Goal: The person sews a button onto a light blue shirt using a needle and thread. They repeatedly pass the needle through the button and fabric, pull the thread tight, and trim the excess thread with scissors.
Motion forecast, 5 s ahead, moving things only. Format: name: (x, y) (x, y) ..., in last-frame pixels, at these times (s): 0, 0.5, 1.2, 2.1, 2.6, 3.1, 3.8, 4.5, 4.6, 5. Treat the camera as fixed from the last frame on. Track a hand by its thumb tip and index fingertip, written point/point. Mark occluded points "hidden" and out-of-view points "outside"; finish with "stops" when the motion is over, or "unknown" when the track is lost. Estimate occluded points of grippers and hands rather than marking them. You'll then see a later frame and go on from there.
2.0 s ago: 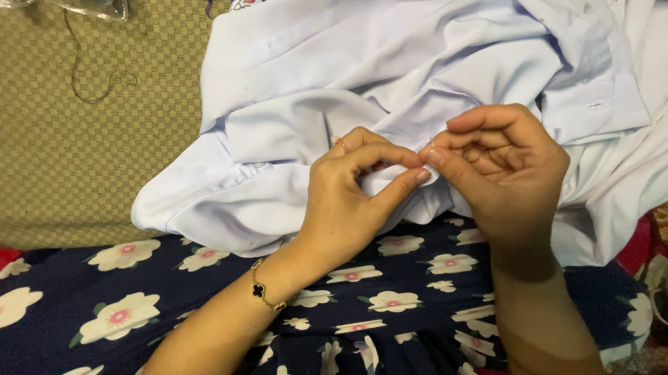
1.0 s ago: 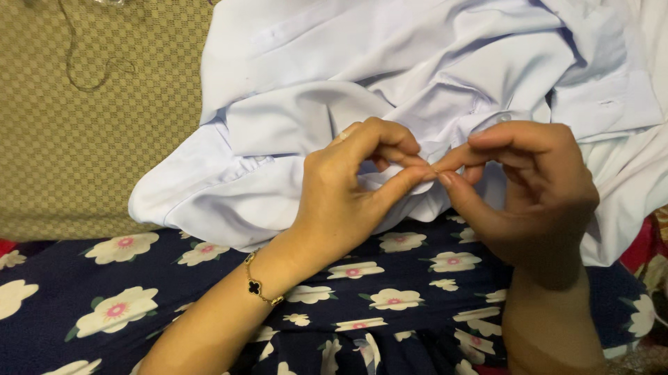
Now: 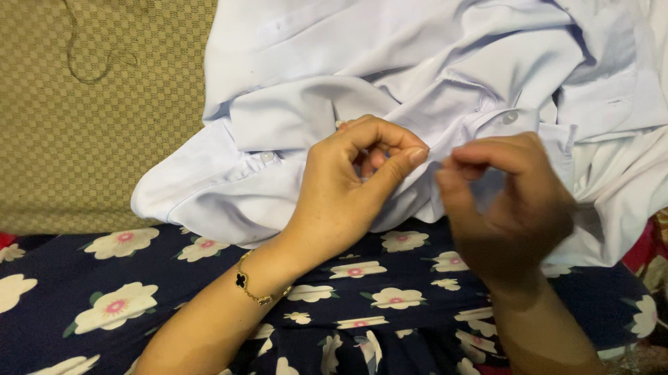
needle with white thread: (430, 152) (427, 147) (424, 155) (439, 153) (427, 152) (444, 160) (439, 173) (429, 175) (428, 177) (422, 175)
left hand: (422, 156)/(419, 153) (417, 153)/(413, 152) (421, 156)/(416, 157) (415, 164)/(416, 152) (402, 153)/(394, 144) (373, 153)/(387, 141) (395, 161)/(411, 100) (416, 166)/(417, 170) (422, 172)/(423, 171) (422, 188)/(417, 175)
right hand: (443, 157)/(462, 146) (420, 166)/(443, 148) (428, 157)/(439, 154) (446, 160)/(442, 155) (446, 155)/(442, 152) (460, 159)/(451, 164) (452, 174)/(450, 172) (446, 170)/(453, 170) (435, 178)/(447, 177) (436, 166)/(444, 163)

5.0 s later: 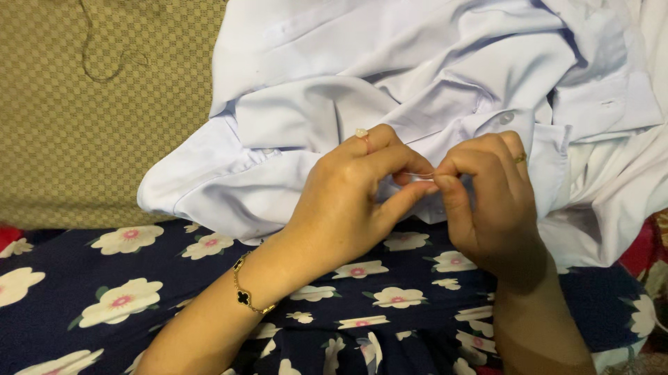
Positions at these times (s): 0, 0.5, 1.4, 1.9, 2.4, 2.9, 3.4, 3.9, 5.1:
needle with white thread: (427, 177) (426, 160) (439, 162) (435, 166) (433, 162) (440, 166) (432, 160) (431, 164) (437, 156)
left hand: (426, 191)/(422, 177) (421, 166)/(412, 162) (431, 166)/(429, 155) (427, 174)/(425, 161) (424, 171)/(428, 172) (430, 174)/(434, 172) (409, 161)/(399, 165) (384, 160)/(369, 168) (415, 164)/(415, 149)
right hand: (440, 168)/(449, 165) (431, 165)/(432, 147) (447, 166)/(446, 168) (446, 163)/(448, 161) (437, 165)/(447, 157) (445, 156)/(454, 161) (452, 159)/(455, 164) (466, 165)/(460, 171) (478, 162)/(469, 140)

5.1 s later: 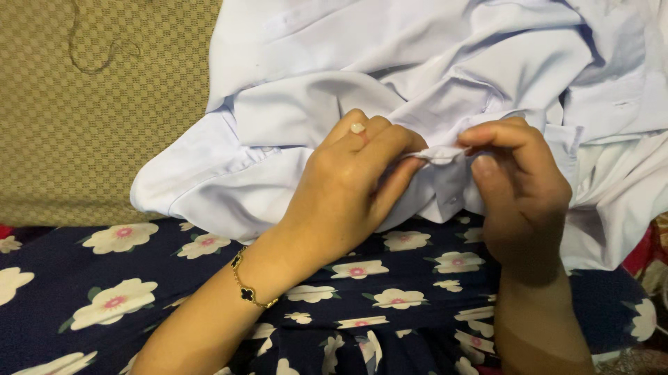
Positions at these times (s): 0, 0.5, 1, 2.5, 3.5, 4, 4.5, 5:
needle with white thread: (438, 155) (449, 158) (450, 159) (439, 176) (427, 172) (430, 171) (438, 164) (428, 162)
left hand: (415, 164)/(416, 148) (422, 173)/(428, 152) (420, 162)/(428, 143) (433, 182)/(439, 147) (426, 164)/(417, 180) (425, 164)/(429, 166) (432, 177)/(432, 167) (418, 167)/(413, 164)
right hand: (479, 161)/(470, 140) (457, 152)/(466, 154) (468, 154)/(473, 157) (469, 167)/(478, 171) (426, 181)/(434, 180) (428, 169)/(437, 172) (444, 165)/(447, 148) (434, 161)/(442, 158)

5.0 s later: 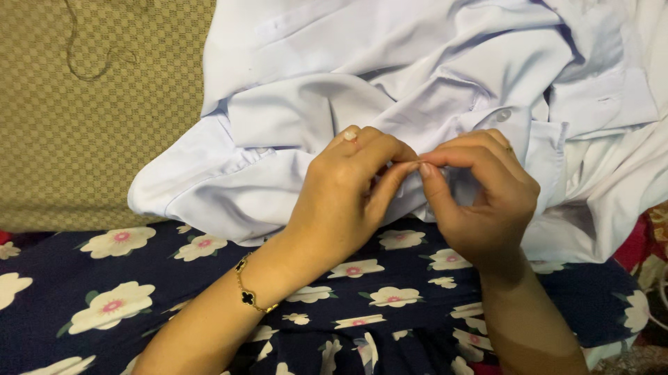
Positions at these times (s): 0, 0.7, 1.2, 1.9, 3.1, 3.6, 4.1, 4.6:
needle with white thread: (420, 161) (428, 164) (426, 160) (429, 163) (430, 158) (399, 159) (423, 160) (418, 158)
left hand: (409, 167)/(404, 164) (414, 167)/(418, 155) (417, 169)/(421, 168) (418, 170)/(419, 169) (430, 196)/(421, 168) (415, 174)/(400, 151) (412, 164)/(446, 127) (408, 160)/(404, 154)
right hand: (425, 160)/(433, 158) (432, 162)/(442, 165) (429, 157)/(437, 154) (434, 152)/(442, 153) (439, 152)/(435, 154) (426, 158)/(428, 147) (439, 156)/(445, 148) (438, 162)/(443, 150)

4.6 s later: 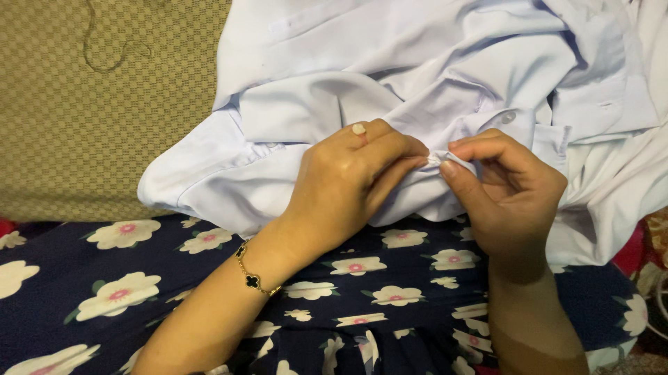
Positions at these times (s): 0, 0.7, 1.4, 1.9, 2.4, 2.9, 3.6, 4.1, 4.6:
light blue shirt: (403, 87) (403, 87) (410, 89) (399, 66) (381, 65) (408, 77) (402, 76) (379, 69) (383, 57)
needle with white thread: (430, 158) (435, 159) (408, 149) (389, 123) (377, 113) (390, 124) (374, 121) (345, 85) (334, 56)
blue-handled scissors: hidden hidden hidden hidden outside (412, 197) (407, 166) hidden hidden
left hand: (420, 160)/(416, 154) (431, 168)/(426, 153) (420, 156)/(415, 151) (399, 127)/(396, 131) (386, 112)/(389, 116) (393, 119)/(396, 121) (377, 114)/(379, 119) (348, 81)/(349, 87) (328, 55)/(334, 65)
right hand: (447, 164)/(453, 152) (448, 162)/(454, 153) (435, 156)/(441, 138) unknown

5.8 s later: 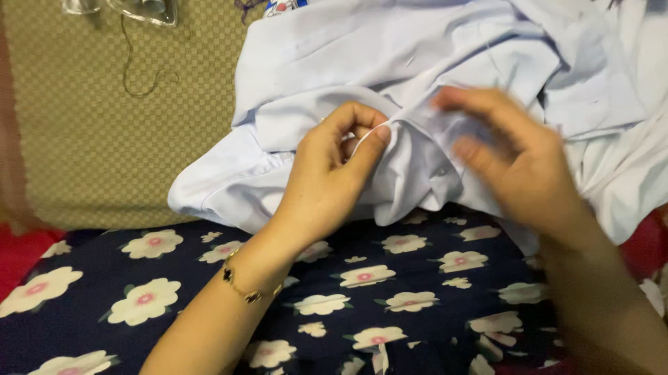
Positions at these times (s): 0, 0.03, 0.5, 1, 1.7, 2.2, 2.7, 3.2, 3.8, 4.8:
light blue shirt: (402, 99) (403, 99) (399, 105) (418, 124) (413, 135) (408, 128) (404, 122) stops
left hand: (383, 139)/(384, 142) (385, 141)/(385, 146) (346, 126)/(342, 132) (294, 150)/(292, 156) (245, 183)/(231, 179) (238, 161)/(217, 160) (378, 183)/(379, 160) (379, 192)/(363, 163) (354, 179)/(344, 185) (366, 206)/(364, 200)
right hand: (464, 148)/(460, 107) (453, 166)/(446, 123) (432, 174)/(419, 174) (393, 171)/(383, 128) (508, 163)/(505, 157) (497, 156)/(489, 147) (405, 210)/(412, 197) (402, 201)/(410, 190) (466, 187)/(460, 180) (430, 190)/(439, 143)

